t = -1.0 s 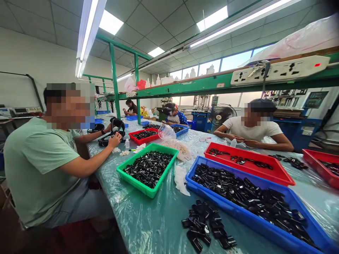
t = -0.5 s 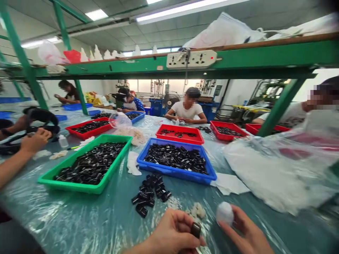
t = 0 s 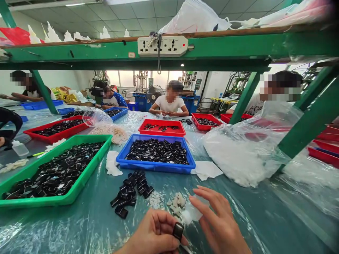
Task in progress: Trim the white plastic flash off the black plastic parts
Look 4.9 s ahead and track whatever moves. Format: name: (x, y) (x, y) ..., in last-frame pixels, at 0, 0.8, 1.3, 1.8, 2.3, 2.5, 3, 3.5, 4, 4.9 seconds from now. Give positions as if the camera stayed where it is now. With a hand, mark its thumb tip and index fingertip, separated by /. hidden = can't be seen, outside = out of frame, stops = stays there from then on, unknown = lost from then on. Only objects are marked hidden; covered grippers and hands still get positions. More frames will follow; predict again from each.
small translucent squeeze bottle: (193, 210) (195, 219) (196, 220) (195, 220) (198, 224) (196, 223) (199, 223) (197, 222) (198, 224) (203, 200)
glossy black plastic part: (178, 231) (182, 239) (182, 240) (183, 244) (184, 247) (184, 247) (182, 243) (184, 246) (185, 247) (176, 224)
thin metal trimming tool: (186, 249) (191, 252) (191, 253) outside outside outside outside outside outside (187, 250)
left hand: (183, 243)/(179, 230) outside/(188, 246) outside/(188, 246) outside/(187, 251) outside/(189, 253) outside/(189, 253) outside/(189, 251) outside outside/(191, 253) (180, 234)/(178, 225)
right hand: (207, 210)/(191, 200) (206, 217)/(191, 210) (207, 221)/(192, 213) (207, 227)/(191, 214) (210, 224)/(194, 218) (207, 223)/(191, 215) (208, 223)/(193, 217) (207, 219)/(192, 214) (210, 220)/(192, 216) (202, 203)/(199, 193)

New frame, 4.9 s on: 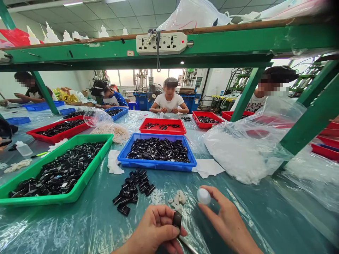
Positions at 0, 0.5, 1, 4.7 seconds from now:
glossy black plastic part: (177, 220) (167, 207) (168, 209) hidden
thin metal trimming tool: (188, 246) (181, 242) (183, 242) (185, 242)
left hand: (182, 230)/(179, 222) (168, 198)/(169, 202) (167, 197)/(168, 204) (183, 249)/(177, 240)
right hand: (203, 200)/(200, 190) (200, 198)/(203, 181) (182, 212)/(174, 204) (180, 211)/(177, 220)

